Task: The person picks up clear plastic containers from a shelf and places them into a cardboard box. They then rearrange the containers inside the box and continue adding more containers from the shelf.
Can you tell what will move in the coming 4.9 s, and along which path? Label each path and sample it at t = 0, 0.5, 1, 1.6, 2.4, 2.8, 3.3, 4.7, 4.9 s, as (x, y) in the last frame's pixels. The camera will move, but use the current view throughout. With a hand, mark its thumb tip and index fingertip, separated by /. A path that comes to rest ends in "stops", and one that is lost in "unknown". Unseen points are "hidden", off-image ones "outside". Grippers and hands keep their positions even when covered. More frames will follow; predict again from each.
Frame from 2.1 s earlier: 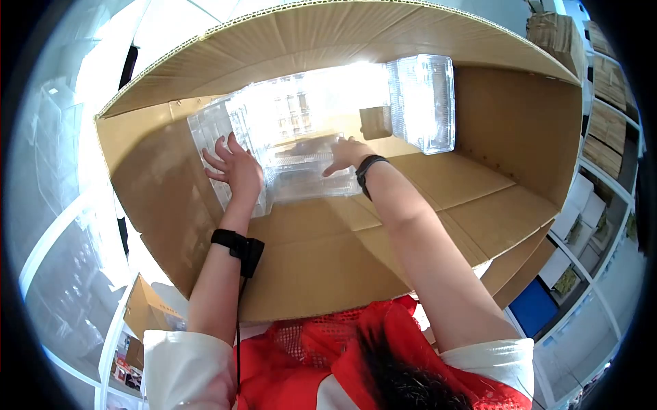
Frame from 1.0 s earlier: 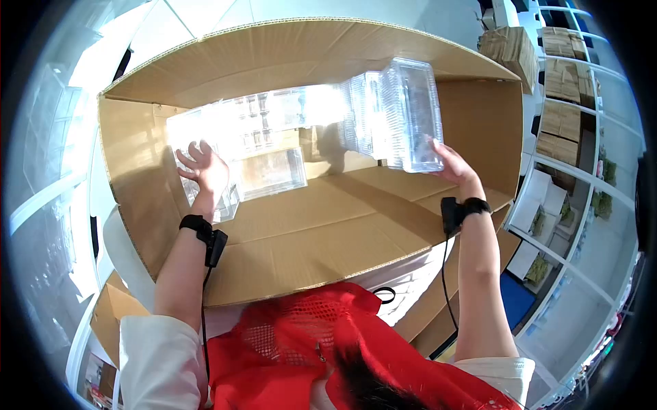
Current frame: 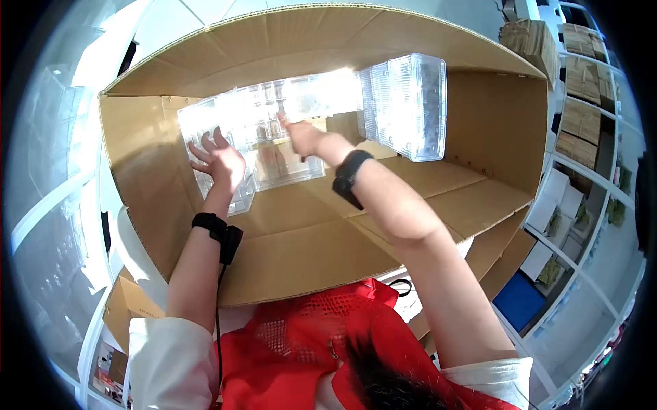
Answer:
clear divided organizer tray: (212, 154) (212, 154) (213, 156) (260, 144) (307, 142) (306, 130) (313, 120) (331, 113) (331, 113)
clear divided organizer tray: hidden hidden hidden (218, 162) (238, 144) (222, 138) (222, 138) (256, 131) (292, 123)
plastic-wrapped clear container: hidden hidden hidden hidden hidden hidden hidden (225, 117) (227, 134)
left hand: (230, 154)/(214, 131) (228, 153)/(216, 137) (226, 151)/(212, 139) (254, 123)/(253, 112) (248, 145)/(214, 117) (308, 144)/(287, 109) (323, 142)/(304, 110) (248, 117)/(234, 104) (235, 125)/(205, 124)
right hand: (295, 142)/(280, 119) (317, 191)/(306, 179) (272, 214)/(241, 209) (254, 154)/(265, 113) (307, 150)/(319, 139) (309, 130)/(310, 121) (326, 127)/(320, 126) (257, 140)/(265, 125) (304, 131)/(297, 125)

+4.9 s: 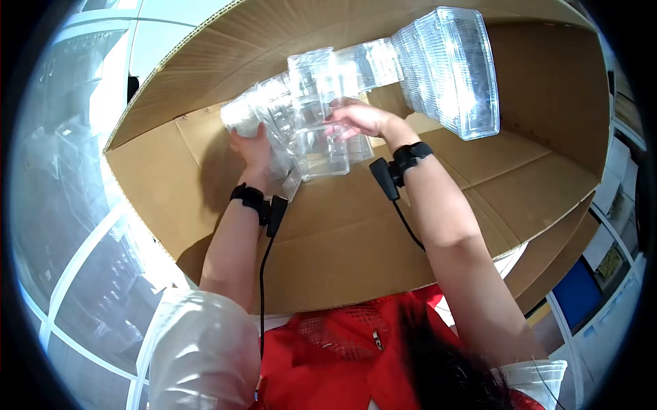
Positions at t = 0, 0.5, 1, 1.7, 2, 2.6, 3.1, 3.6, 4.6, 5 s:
clear divided organizer tray: (318, 113) (336, 119) (340, 113) hidden hidden hidden hidden hidden hidden hidden
plastic-wrapped clear container: (257, 133) (261, 137) (286, 127) (347, 118) (343, 114) (353, 117) (357, 123) (347, 128) (326, 117) (326, 114)
clear divided organizer tray: hidden hidden (249, 134) (255, 129) (262, 133) (286, 130) (293, 129) (310, 132) (326, 127) (329, 127)
left hand: (262, 123)/(232, 128) (280, 141)/(241, 151) (297, 140)/(276, 140) (278, 116)/(261, 115) (273, 125)/(261, 122) (316, 133)/(315, 125) (320, 139)/(315, 133) (351, 146)/(347, 137) (271, 150)/(270, 133) (267, 140)/(264, 138)
right hand: (331, 120)/(326, 112) (345, 127)/(352, 121) (356, 120)/(363, 120) (357, 83)/(360, 80) (353, 84)/(355, 81) (352, 90)/(360, 85) (356, 95)/(363, 92) (366, 74)/(355, 81) (350, 71)/(367, 71) (353, 73)/(367, 70)

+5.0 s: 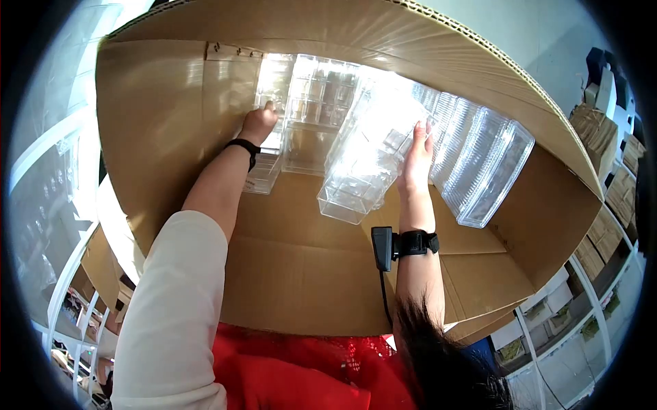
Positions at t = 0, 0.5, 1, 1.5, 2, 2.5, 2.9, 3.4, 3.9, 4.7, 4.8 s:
plastic-wrapped clear container: (364, 135) (362, 144) (361, 145) (362, 137) (366, 137) (376, 148) (370, 144) stops
clear divided organizer tray: (375, 160) (371, 166) (372, 164) (370, 160) (369, 162) (322, 141) (272, 109) stops
left hand: (273, 114)/(270, 110) (269, 122)/(272, 117) (267, 118)/(269, 116) (271, 108)/(272, 105) (324, 94)/(324, 92) (324, 130)/(335, 106) (256, 110)/(256, 98) (272, 98)/(263, 84) (287, 117)/(293, 101) (287, 104)/(292, 92) (286, 107)/(292, 97)
right hand: (421, 122)/(424, 120) (420, 122)/(422, 119) (421, 120)/(421, 120) (421, 122)/(422, 122) (419, 121)/(421, 119) (410, 129)/(409, 122) (391, 136)/(397, 129) (392, 137)/(397, 131) (391, 136)/(398, 129) (398, 136)/(398, 132) (400, 134)/(399, 135)

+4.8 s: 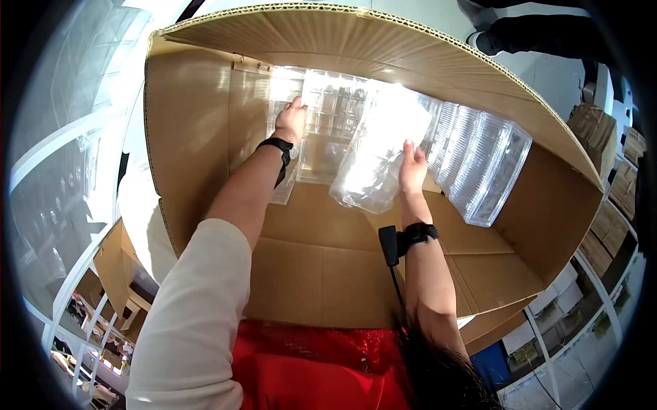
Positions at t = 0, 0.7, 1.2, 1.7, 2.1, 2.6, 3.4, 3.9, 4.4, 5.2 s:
clear divided organizer tray: hidden hidden (378, 174) (378, 174) (378, 174) (378, 174) (378, 174) (378, 174) (391, 141) (382, 137)
clear divided organizer tray: hidden hidden (380, 139) (376, 139) (387, 151) (384, 131) (287, 118) (278, 115) stops
plastic-wrapped clear container: (380, 150) (389, 142) (293, 126) (291, 115) (286, 116) (291, 118) hidden hidden hidden hidden
left hand: (300, 118)/(305, 110) (376, 142)/(366, 107) (276, 125)/(275, 129) (291, 105)/(279, 94) (303, 127)/(308, 111) (365, 144)/(362, 118) (292, 119)/(292, 99) (299, 131)/(304, 119) (310, 126)/(318, 110) (299, 131)/(288, 104)
right hand: (406, 141)/(406, 142) (413, 130)/(409, 137) (395, 143)/(419, 137) (379, 162)/(386, 154) (397, 170)/(395, 169) (383, 152)/(389, 151) (372, 163)/(384, 160) (380, 158)/(380, 160) (380, 148)/(382, 153) (298, 155)/(297, 154)

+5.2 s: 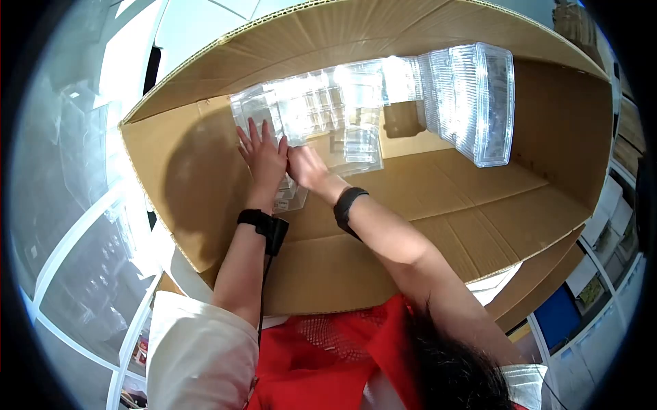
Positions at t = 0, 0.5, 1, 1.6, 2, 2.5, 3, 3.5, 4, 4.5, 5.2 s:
stack of ribbed clear containers: (490, 105) (490, 105) (490, 105) (490, 105) (490, 105) (490, 105) (490, 105) (490, 105) (488, 99) (370, 117) (330, 93)
clear divided organizer tray: (360, 115) (361, 113) (314, 146) (251, 148) stops
left hand: (283, 141)/(264, 121) (273, 128)/(256, 112) (252, 108)/(244, 104) (187, 148)/(200, 119) (245, 63)/(289, 41) (294, 18)/(349, 3) (300, 24)/(354, 18) (314, 23)/(359, 18) (308, 14)/(347, 5) (316, 15)/(351, 8) (310, 9)/(349, 2)
right hand: (289, 162)/(290, 160) (373, 124)/(379, 121) (340, 139)/(338, 138) (286, 183)/(289, 187) (315, 220)/(305, 214) (382, 176)/(382, 173) (334, 149)/(327, 140) (366, 122)/(364, 114) (470, 63)/(524, 53) (356, 117)/(407, 78) (328, 107)/(315, 77)

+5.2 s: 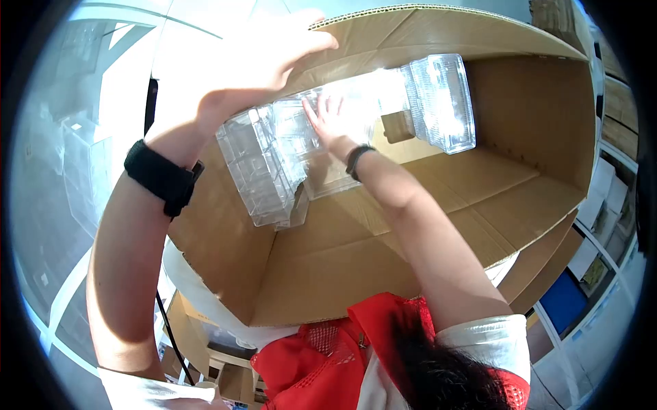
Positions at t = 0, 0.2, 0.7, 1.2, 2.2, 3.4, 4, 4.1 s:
stack of ribbed clear containers: (448, 104) (448, 104) (448, 104) (442, 104) (326, 143) stops
stack of ribbed clear containers: (421, 104) (421, 104) (421, 104) (421, 104) (421, 104) (448, 109) (353, 203) (344, 200)
left hand: (298, 44)/(332, 34) (297, 46)/(332, 36) (297, 44)/(325, 36) (304, 45)/(331, 37) (298, 52)/(324, 41) (295, 54)/(331, 43) (312, 56)/(339, 45) (307, 55)/(334, 42)
right hand: (320, 126)/(305, 98) (307, 111)/(293, 97) (411, 69)/(425, 57) (441, 122)/(473, 92) (337, 146)/(320, 130) (448, 124)/(465, 89) (374, 206)/(339, 173) (363, 207)/(332, 174)

